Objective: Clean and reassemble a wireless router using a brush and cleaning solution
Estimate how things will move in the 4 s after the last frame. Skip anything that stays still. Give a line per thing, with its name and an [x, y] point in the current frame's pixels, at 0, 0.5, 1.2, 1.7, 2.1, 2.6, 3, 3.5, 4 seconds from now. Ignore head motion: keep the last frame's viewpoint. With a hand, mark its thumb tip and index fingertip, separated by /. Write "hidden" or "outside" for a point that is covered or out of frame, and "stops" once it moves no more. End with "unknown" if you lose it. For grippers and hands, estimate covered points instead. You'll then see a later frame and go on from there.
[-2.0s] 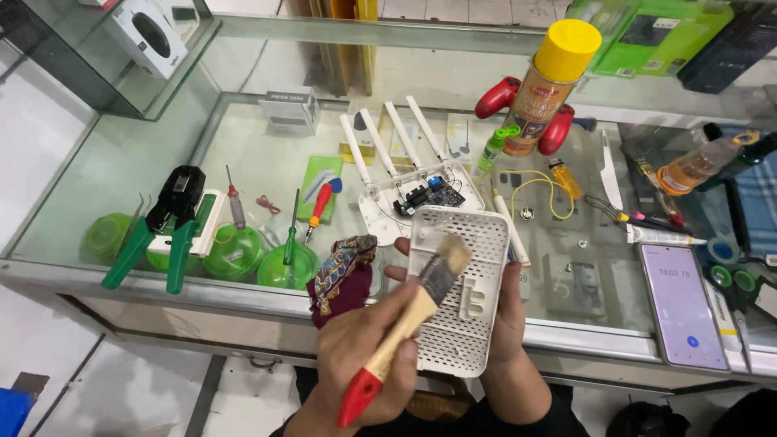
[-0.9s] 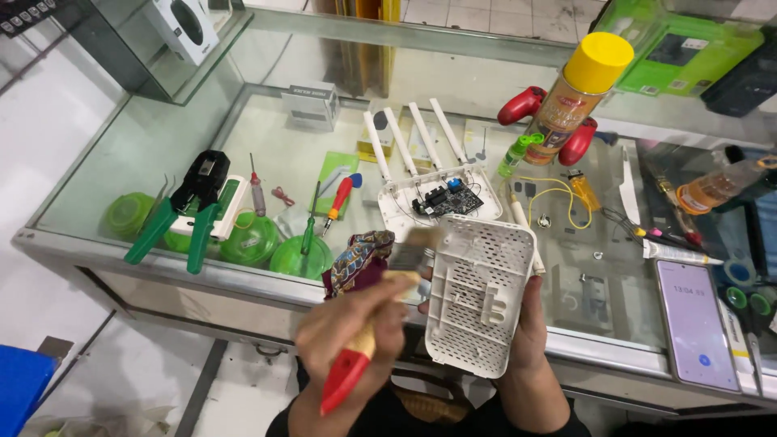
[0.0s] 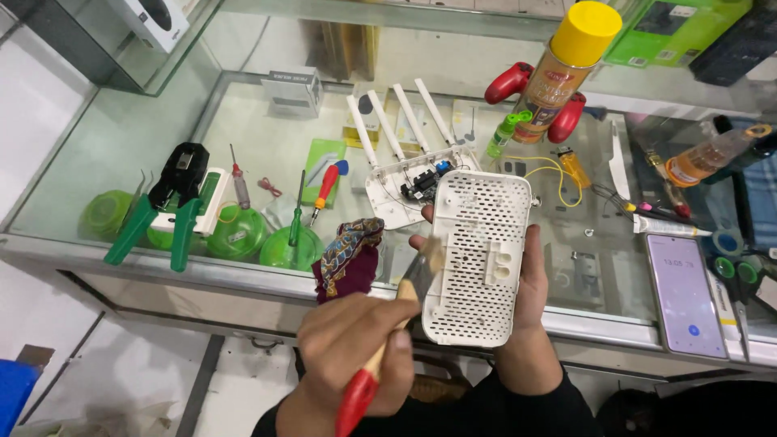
wooden paintbrush with red handle tip: [395, 328] [399, 294] [410, 294] [358, 319] [348, 327] [395, 316] [444, 328] [462, 339] [459, 362]
white perforated router cover: [476, 259] [466, 262] [458, 266] [463, 257] [496, 236] [532, 233] [518, 230] [503, 240] [477, 245]
left hand: [403, 330]/[417, 312] [418, 289]/[424, 290] [421, 286]/[411, 300] [365, 297]/[358, 324] [380, 319]/[379, 313] [426, 319]/[424, 309] [451, 326]/[444, 309] [464, 326]/[462, 318] [472, 339]/[472, 333]
right hand: [538, 226]/[444, 203] [518, 247]/[437, 222] [502, 247]/[432, 241] [516, 228]/[440, 203] [563, 221]/[488, 171] [591, 268]/[518, 183] [585, 249]/[510, 179] [573, 250]/[496, 189] [529, 233]/[451, 204]

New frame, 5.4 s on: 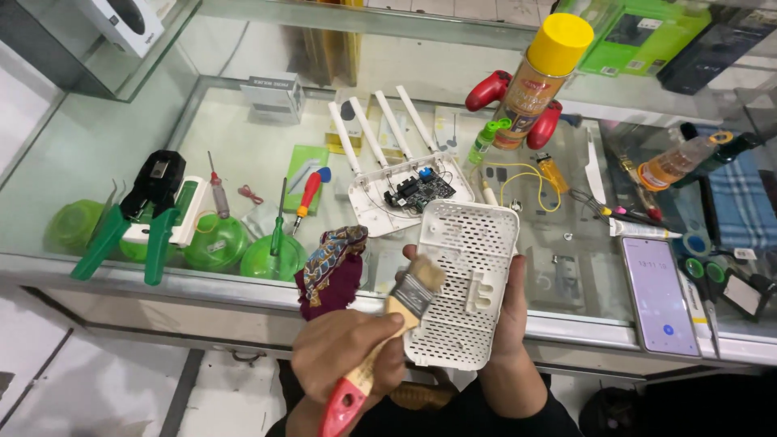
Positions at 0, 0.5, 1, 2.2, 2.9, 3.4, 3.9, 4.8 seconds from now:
wooden paintbrush with red handle tip: [384, 342] [378, 336] [327, 305] [290, 329] [327, 271] [310, 307] [386, 322] [435, 352]
white perforated router cover: [463, 284] [438, 289] [450, 303] [392, 265] [396, 328] [476, 278] [472, 274] [454, 267]
left hand: [395, 339]/[398, 320] [395, 339]/[396, 316] [342, 295]/[344, 288] [325, 300]/[330, 299] [358, 271]/[368, 263] [305, 300]/[328, 281] [407, 315]/[406, 301] [466, 330]/[455, 335]
right hand: [519, 258]/[439, 235] [489, 290]/[408, 266] [500, 291]/[438, 266] [479, 266]/[459, 249] [488, 291]/[379, 305] [531, 278]/[458, 237] [517, 276]/[458, 230] [500, 262]/[421, 252]

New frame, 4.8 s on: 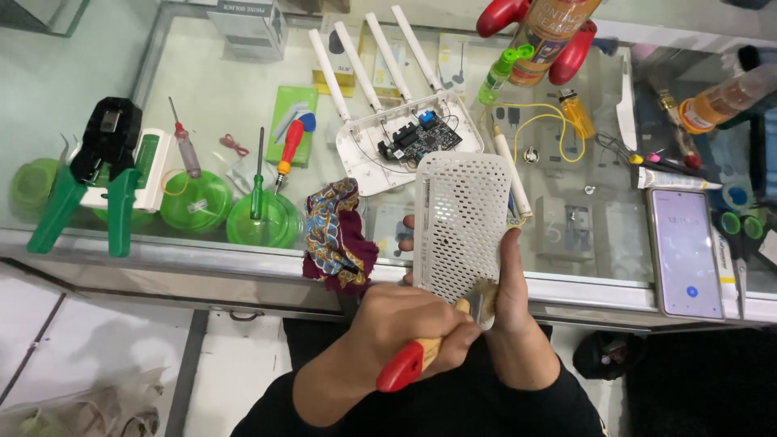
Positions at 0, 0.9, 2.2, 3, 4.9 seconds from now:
wooden paintbrush with red handle tip: [437, 340] [427, 337] [387, 296] [433, 331] [218, 187]
white perforated router cover: [461, 233] [547, 236] [519, 249] [501, 242] hidden
left hand: [474, 316]/[462, 321] [450, 341]/[437, 316] [419, 301]/[421, 288] [441, 335]/[460, 315] [232, 214]/[214, 173]
right hand: [518, 230]/[424, 215] [585, 288]/[510, 198] [551, 305]/[478, 214] [518, 278]/[431, 219] unknown

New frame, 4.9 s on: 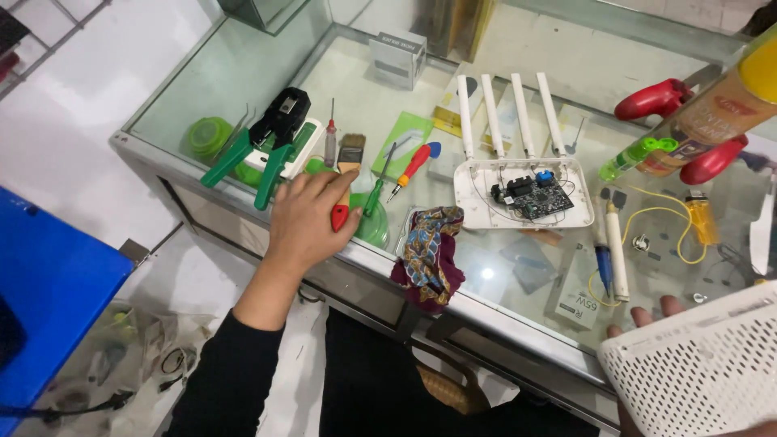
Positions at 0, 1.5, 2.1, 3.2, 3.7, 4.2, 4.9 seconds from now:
white perforated router cover: hidden [517, 297] [553, 302] hidden [498, 285] stops
maroon patterned cloth: [429, 256] [376, 244] [408, 259] hidden [407, 302] [408, 308] [418, 315]
small green flip-cap bottle: [631, 158] [631, 158] [631, 158] [631, 158] [631, 158] [648, 154] [537, 333]
left hand: [356, 208]/[355, 171] [364, 219]/[364, 215] [406, 239]/[408, 213] unknown

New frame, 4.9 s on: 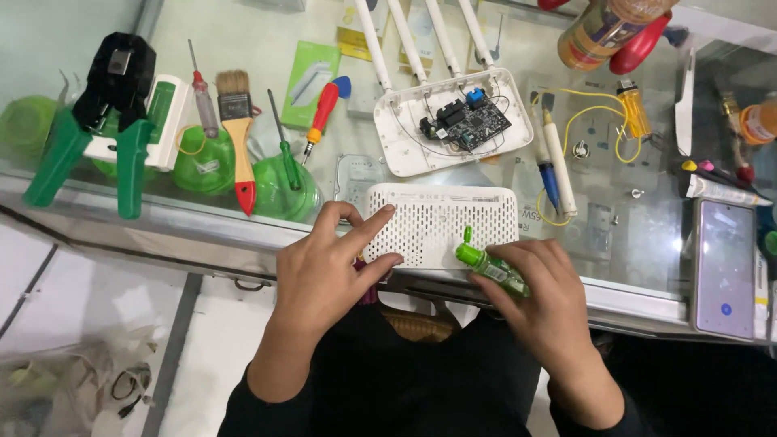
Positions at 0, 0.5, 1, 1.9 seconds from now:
small green flip-cap bottle: [493, 268] [481, 254] [538, 236] [494, 199]
right hand: [475, 278]/[494, 250] [470, 263]/[477, 238] [529, 244]/[536, 223] [487, 206]/[494, 184]

